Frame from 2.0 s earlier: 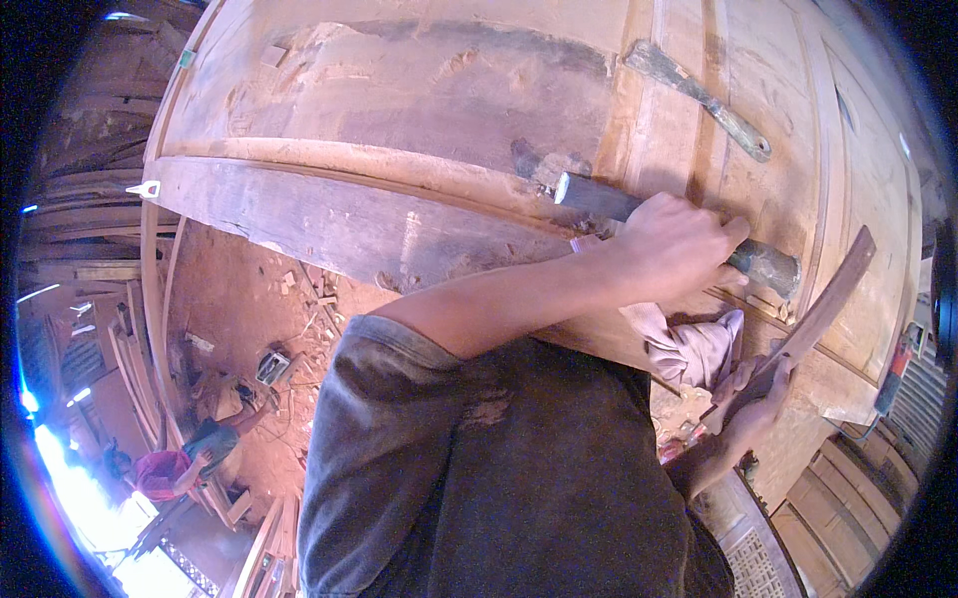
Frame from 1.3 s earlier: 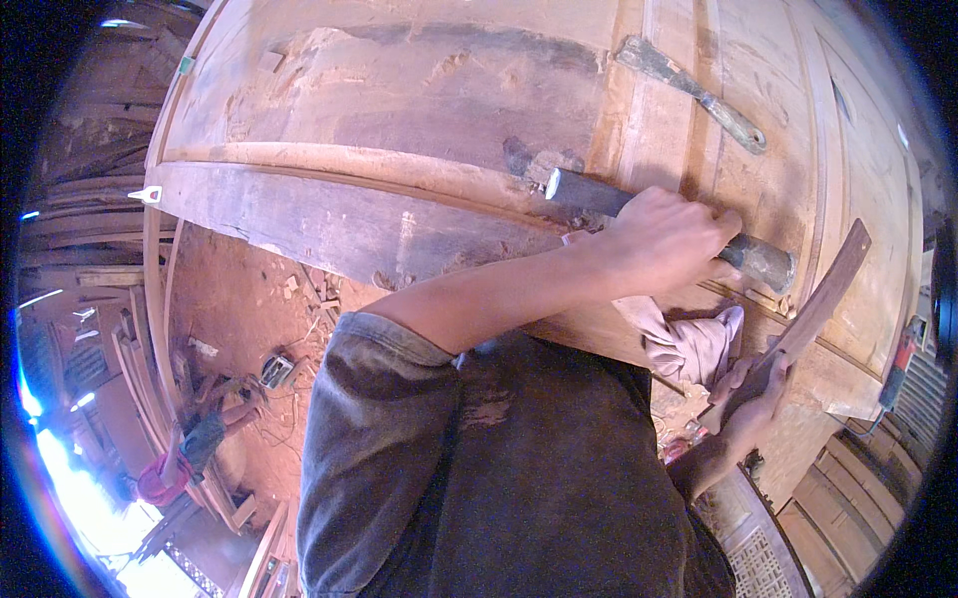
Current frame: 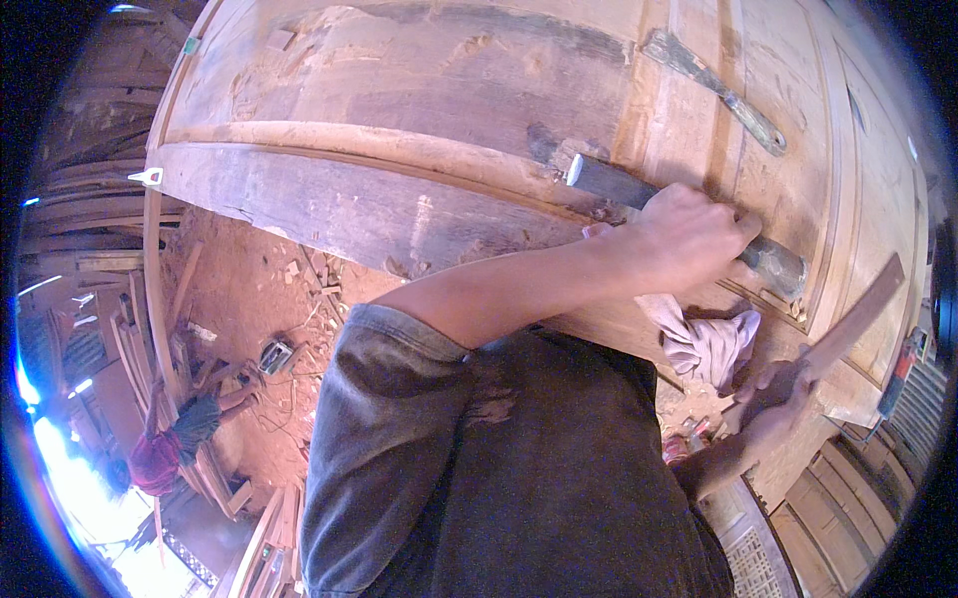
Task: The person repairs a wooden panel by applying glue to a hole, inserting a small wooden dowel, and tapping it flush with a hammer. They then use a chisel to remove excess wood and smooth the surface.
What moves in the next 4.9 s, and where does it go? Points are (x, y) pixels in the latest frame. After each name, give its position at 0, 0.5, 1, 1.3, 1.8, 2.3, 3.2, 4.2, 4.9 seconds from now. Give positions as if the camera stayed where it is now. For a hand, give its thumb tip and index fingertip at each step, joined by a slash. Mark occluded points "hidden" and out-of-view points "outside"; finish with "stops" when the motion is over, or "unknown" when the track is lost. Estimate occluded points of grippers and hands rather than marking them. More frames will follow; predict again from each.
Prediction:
flat brown wooden stick: (826, 353) (820, 341) (806, 322) (808, 327) (813, 332) (805, 323) (796, 320) (824, 348) (821, 345)
right hand: (803, 374)/(794, 348) (809, 369)/(791, 345) (797, 367)/(786, 343) (794, 365)/(776, 348) (799, 366)/(788, 343) (793, 362)/(777, 340) (780, 366)/(768, 340) (811, 373)/(803, 343) (790, 360)/(774, 338)

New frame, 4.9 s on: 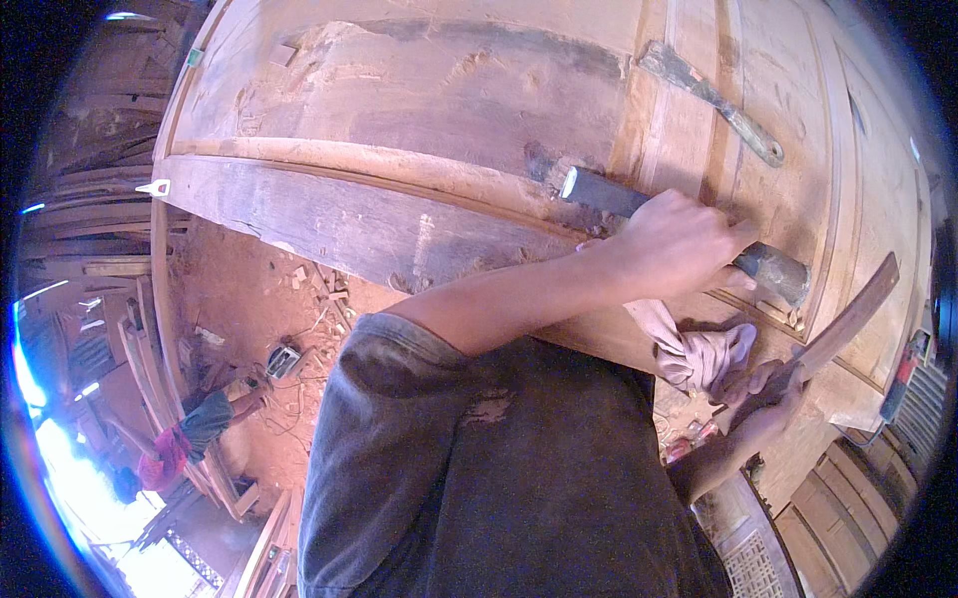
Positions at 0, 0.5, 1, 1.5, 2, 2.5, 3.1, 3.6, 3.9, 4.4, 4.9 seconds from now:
flat brown wooden stick: (819, 354) (822, 347) (798, 332) (795, 321) (836, 350) (838, 358) (804, 318) (802, 317) (793, 318) (832, 358) (838, 339)
right hand: (788, 369)/(772, 347) (808, 371)/(797, 343) (788, 375)/(771, 354) (787, 363)/(759, 362) (820, 374)/(815, 347) (806, 372)/(796, 347) (796, 362)/(778, 341) (800, 363)/(796, 335) (802, 364)/(785, 347) (816, 367)/(808, 343) (822, 360)/(805, 341)

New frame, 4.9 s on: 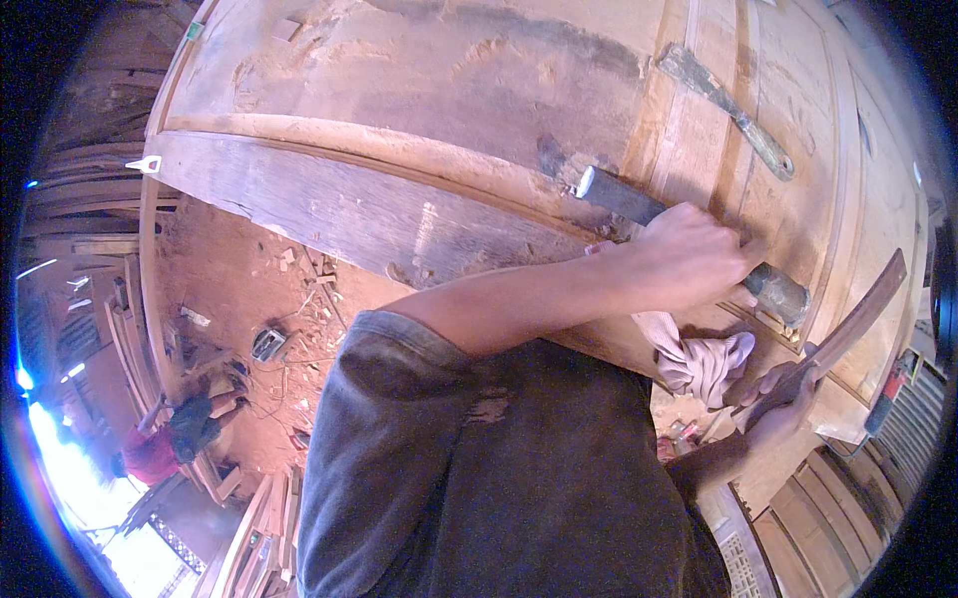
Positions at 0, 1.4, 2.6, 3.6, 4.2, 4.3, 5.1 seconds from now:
long dark metal chisel blade: (693, 241) (747, 76) (462, 90) (491, 62) (475, 85) stops
flat brown wooden stick: (831, 351) (852, 357) outside (744, 63) stops
small sanding block: hidden hidden hidden hidden (418, 2) outside outside
left hand: (739, 302)/(732, 255) (753, 123)/(718, 82) (355, 11)/(413, 18) outside (303, 149)/(298, 141) (301, 151)/(296, 144) (282, 160)/(287, 162)
right hand: (814, 371)/(798, 351) (834, 379)/(827, 347) outside outside (388, 10)/outside outside outside

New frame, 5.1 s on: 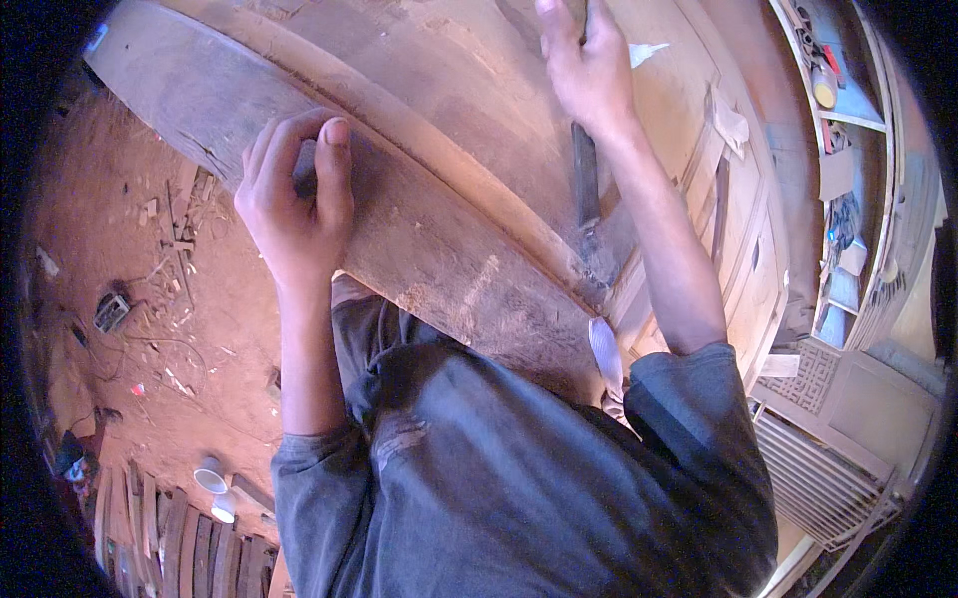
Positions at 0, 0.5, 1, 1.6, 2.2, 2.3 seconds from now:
small sanding block: (573, 12) (572, 12) (573, 14) (593, 18) (539, 16) (540, 14)
left hand: (330, 122)/(325, 125) (321, 123)/(317, 130) (317, 122)/(314, 133) (312, 120)/(309, 133) stops
right hand: outside outside (558, 3)/(558, 13) outside outside outside

